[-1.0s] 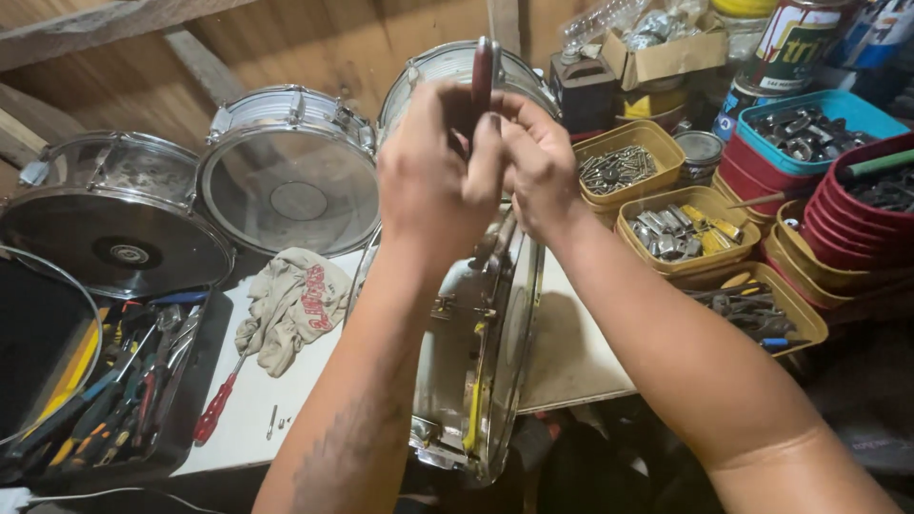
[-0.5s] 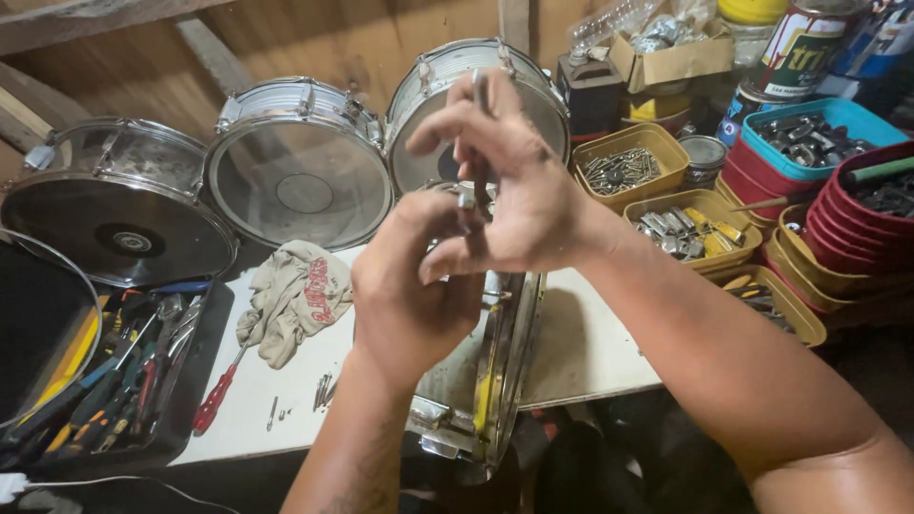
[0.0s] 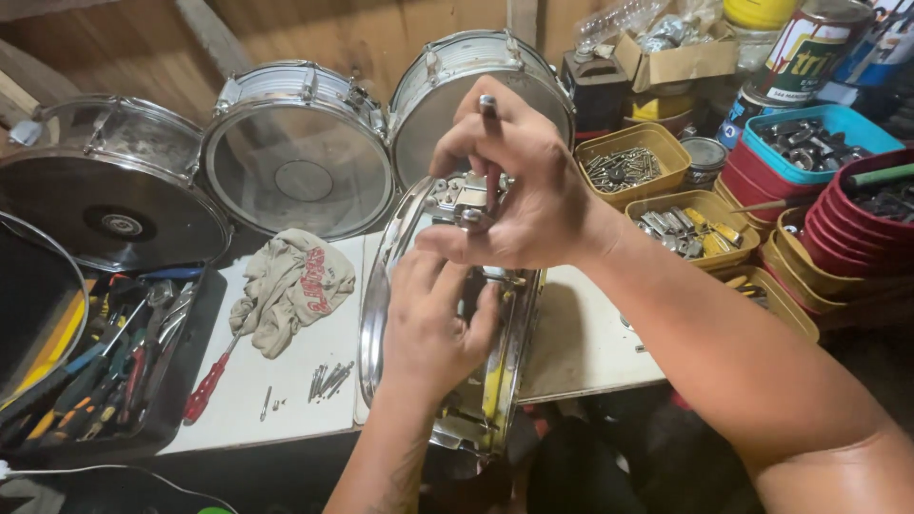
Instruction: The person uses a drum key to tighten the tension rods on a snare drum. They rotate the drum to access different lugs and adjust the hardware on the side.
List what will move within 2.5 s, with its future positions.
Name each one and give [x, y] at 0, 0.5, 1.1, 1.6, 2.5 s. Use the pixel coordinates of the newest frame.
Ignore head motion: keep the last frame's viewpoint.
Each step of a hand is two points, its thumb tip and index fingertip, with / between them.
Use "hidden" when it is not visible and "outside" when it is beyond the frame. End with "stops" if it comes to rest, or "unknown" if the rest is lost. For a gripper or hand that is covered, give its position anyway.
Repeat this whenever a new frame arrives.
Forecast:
red-handled pliers: [491, 164] [501, 149] [508, 175] [508, 180] [549, 172]
chrome snare drum with yellow strap: [454, 317] [448, 320] [445, 326] [450, 332] [445, 340]
left hand: [488, 283]/[475, 246] [476, 313]/[463, 294] [474, 321]/[458, 299] [478, 324]/[462, 299] [505, 326]/[446, 264]
right hand: [422, 240]/[441, 175] [461, 92]/[487, 106] [489, 82]/[509, 116] [492, 107]/[483, 139] [676, 59]/[593, 61]

